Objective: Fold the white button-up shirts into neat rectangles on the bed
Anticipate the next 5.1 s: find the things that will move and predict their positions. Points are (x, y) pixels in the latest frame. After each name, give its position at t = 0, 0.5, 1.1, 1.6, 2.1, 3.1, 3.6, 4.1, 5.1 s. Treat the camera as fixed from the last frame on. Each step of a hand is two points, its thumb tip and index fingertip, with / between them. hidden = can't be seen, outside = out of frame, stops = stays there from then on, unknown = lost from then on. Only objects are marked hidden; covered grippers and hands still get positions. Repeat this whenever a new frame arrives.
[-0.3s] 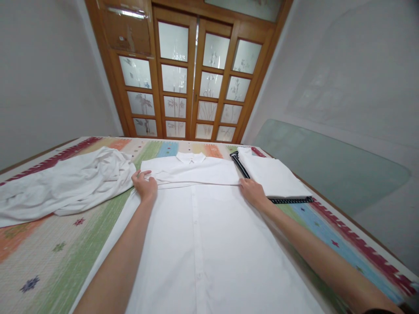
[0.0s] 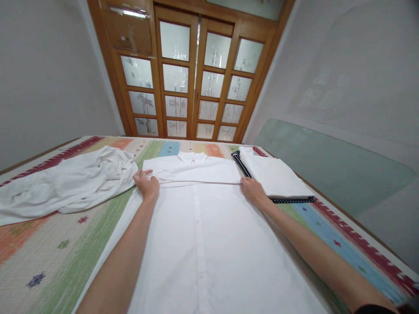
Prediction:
left hand: (152, 178)/(153, 172) (152, 178)/(152, 172) (152, 179)/(152, 172) (168, 180)/(172, 179) (170, 179)/(172, 179) (172, 179)/(170, 176) (172, 179)/(169, 174) (170, 179)/(166, 176) (163, 179)/(166, 174)
right hand: (245, 184)/(243, 184) (251, 185)/(246, 184) (230, 189)/(238, 183) (220, 170)/(223, 167) (220, 167)/(228, 164) (216, 168)/(222, 164) (225, 169)/(231, 165) (228, 177)/(230, 176) (178, 174)/(176, 175)

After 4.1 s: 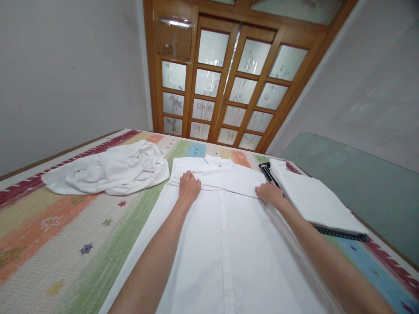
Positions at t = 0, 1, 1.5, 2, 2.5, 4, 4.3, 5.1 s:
left hand: (197, 179)/(193, 176) (190, 178)/(193, 174) (192, 174)/(193, 177) (190, 174)/(192, 174) (190, 173)/(193, 174) (187, 175)/(189, 176) (191, 174)/(187, 176) (191, 175)/(190, 171)
right hand: (255, 188)/(256, 188) (204, 176)/(202, 177) (207, 174)/(203, 174) (200, 175)/(200, 172) (194, 175)/(195, 173) (219, 175)/(218, 173) (225, 176)/(227, 172) (216, 178)/(223, 172)

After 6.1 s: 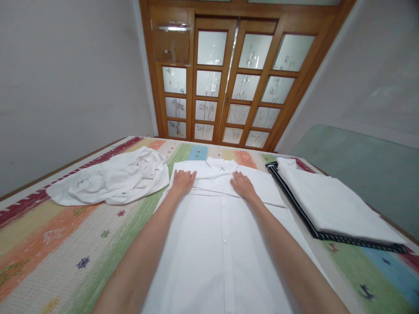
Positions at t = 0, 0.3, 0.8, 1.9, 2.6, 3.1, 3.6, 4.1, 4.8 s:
left hand: (195, 174)/(191, 177) (196, 172)/(195, 173) (192, 169)/(192, 172) (195, 174)/(192, 177) (201, 182)/(201, 177) unknown
right hand: (233, 180)/(233, 173) (233, 180)/(234, 174) (231, 179)/(235, 173) (255, 180)/(267, 176) stops

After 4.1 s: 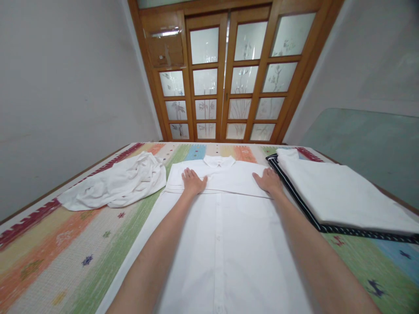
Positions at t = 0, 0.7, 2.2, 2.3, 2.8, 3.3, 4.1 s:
left hand: (205, 177)/(191, 171) (202, 180)/(204, 179) (203, 180)/(207, 175) (204, 180)/(207, 175) (204, 180)/(207, 175) (203, 180)/(206, 179) (203, 180)/(206, 175)
right hand: (254, 174)/(266, 169) (254, 174)/(266, 169) (209, 183)/(211, 174) (212, 182)/(215, 174) (254, 177)/(261, 171) (237, 176)/(239, 169) (246, 173)/(260, 167)

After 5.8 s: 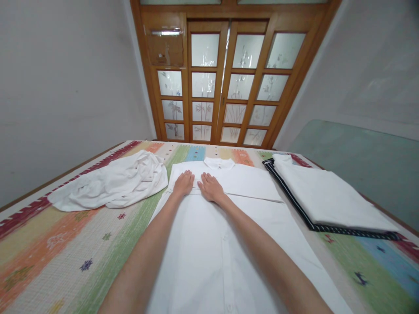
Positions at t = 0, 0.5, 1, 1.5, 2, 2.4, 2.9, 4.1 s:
right hand: (199, 182)/(202, 175) (217, 183)/(222, 176) (242, 181)/(247, 175) (196, 178)/(196, 172) (230, 177)/(232, 172) (246, 177)/(254, 172) (253, 179)/(262, 174) (223, 184)/(224, 184)

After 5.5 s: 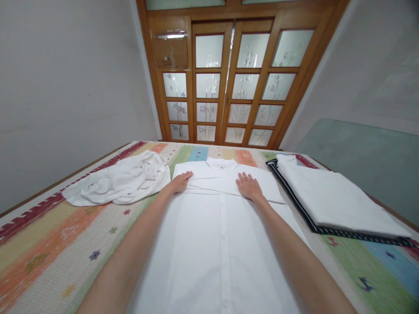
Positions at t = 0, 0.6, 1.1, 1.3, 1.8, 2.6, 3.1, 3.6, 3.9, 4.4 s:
white button-up shirt: (224, 235) (223, 235) (223, 236) (223, 236) (222, 236) (223, 236) (223, 235) (222, 235) (222, 235) (223, 245)
left hand: (189, 178)/(194, 175) (182, 166)/(184, 169) (179, 170)/(178, 172) (181, 173)/(179, 174) (182, 175)/(178, 174) (180, 183)/(176, 177) (214, 181)/(210, 176) (202, 185)/(195, 177) (195, 185)/(190, 178) (190, 200)/(188, 188)

